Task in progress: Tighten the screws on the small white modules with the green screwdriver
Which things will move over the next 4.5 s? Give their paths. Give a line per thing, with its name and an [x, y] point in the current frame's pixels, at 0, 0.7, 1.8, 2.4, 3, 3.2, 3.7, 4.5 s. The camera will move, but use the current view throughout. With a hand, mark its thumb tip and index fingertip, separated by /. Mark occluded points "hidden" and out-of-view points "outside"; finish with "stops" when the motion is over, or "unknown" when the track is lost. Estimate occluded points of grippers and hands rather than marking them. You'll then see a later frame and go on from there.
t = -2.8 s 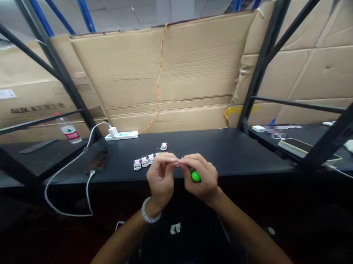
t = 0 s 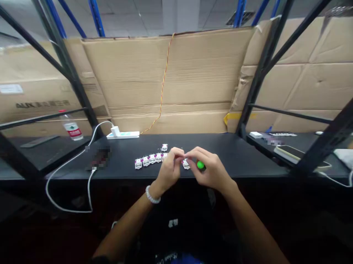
left hand: [182, 156]/[184, 159] [189, 156]/[186, 156] [187, 161]/[188, 163] [186, 164]/[187, 167] stops
right hand: [189, 161]/[183, 160] [189, 159]/[183, 158] [191, 163]/[189, 166] stops

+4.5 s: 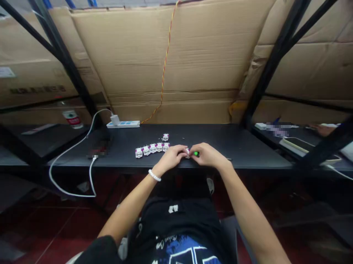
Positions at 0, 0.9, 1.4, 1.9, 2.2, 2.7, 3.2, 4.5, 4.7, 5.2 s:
green and black screwdriver: [197, 154] [218, 142] [206, 140] [204, 141] [201, 143] [193, 138] [193, 141] [192, 139] stops
left hand: [186, 154]/[189, 157] [192, 160]/[191, 161] stops
right hand: [192, 156]/[188, 158] [219, 137]/[221, 123] [205, 134]/[211, 121] [201, 138]/[207, 122] [196, 140]/[203, 122] [195, 130]/[191, 114] [192, 133]/[186, 122] [192, 133]/[187, 122] [198, 129]/[186, 122] [198, 129]/[186, 119]

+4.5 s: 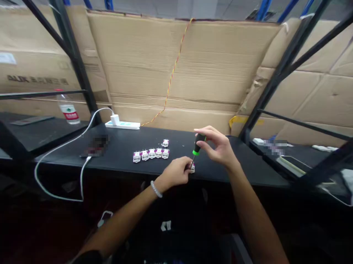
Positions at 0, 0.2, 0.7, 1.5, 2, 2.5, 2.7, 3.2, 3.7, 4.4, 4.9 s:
right hand: [197, 143]/[192, 132] [203, 140]/[192, 131] [204, 140]/[192, 129] [193, 147]/[193, 134] [195, 146]/[191, 132] [196, 148]/[191, 133] [198, 145]/[191, 132] [194, 144]/[192, 132] [193, 144]/[190, 136] [208, 140]/[196, 133] [200, 144]/[196, 136]

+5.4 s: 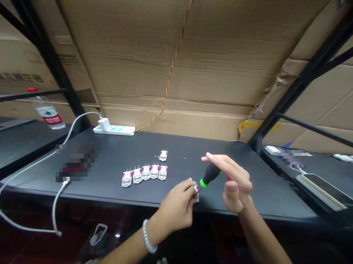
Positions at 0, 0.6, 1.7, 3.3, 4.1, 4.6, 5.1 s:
green and black screwdriver: [207, 178] [205, 185] [205, 189] [264, 178] [258, 180] [256, 180] [255, 181]
small white and purple module: [196, 194] [196, 191] [193, 191] [184, 176] [187, 183] stops
left hand: [192, 199]/[200, 199] [192, 198]/[196, 199] [190, 199]/[194, 197] [182, 157]/[184, 157] [186, 176]/[191, 180] [188, 181]/[191, 187] [186, 182]/[190, 188]
right hand: [225, 183]/[209, 155] [198, 178]/[195, 165] [203, 185]/[200, 170] [277, 175]/[293, 160] [265, 176]/[283, 162] [263, 176]/[276, 162] [261, 178]/[274, 163]

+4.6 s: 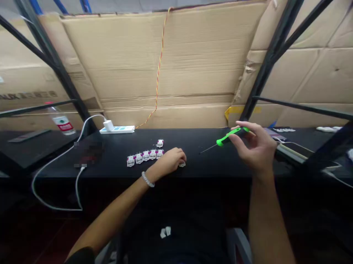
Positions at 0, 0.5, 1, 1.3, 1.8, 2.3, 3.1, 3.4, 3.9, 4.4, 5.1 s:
green and black screwdriver: [223, 140] [223, 141] [218, 142] [209, 144] [199, 144] [196, 146] [189, 144] [186, 142] [185, 143] [182, 143] [186, 142]
left hand: [181, 159]/[184, 163] [180, 161]/[184, 165] [182, 164]/[184, 167] stops
right hand: [227, 136]/[234, 123] [226, 137]/[232, 124] [221, 138]/[228, 123] [210, 140]/[217, 126] [202, 140]/[206, 128] [199, 142]/[203, 129] [187, 137]/[188, 126] [181, 134]/[183, 126] [177, 136]/[176, 127] [172, 138]/[174, 126] [188, 135]/[181, 122]

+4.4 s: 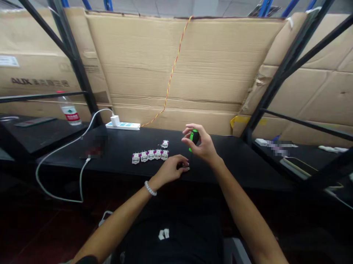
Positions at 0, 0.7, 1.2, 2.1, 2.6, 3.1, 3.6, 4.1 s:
right hand: [183, 140]/[186, 129] [199, 139]/[193, 126] [200, 143]/[196, 125] [193, 141]/[193, 127] [192, 144]/[195, 129] [199, 140]/[194, 127] [198, 143]/[194, 127] [194, 144]/[194, 132]

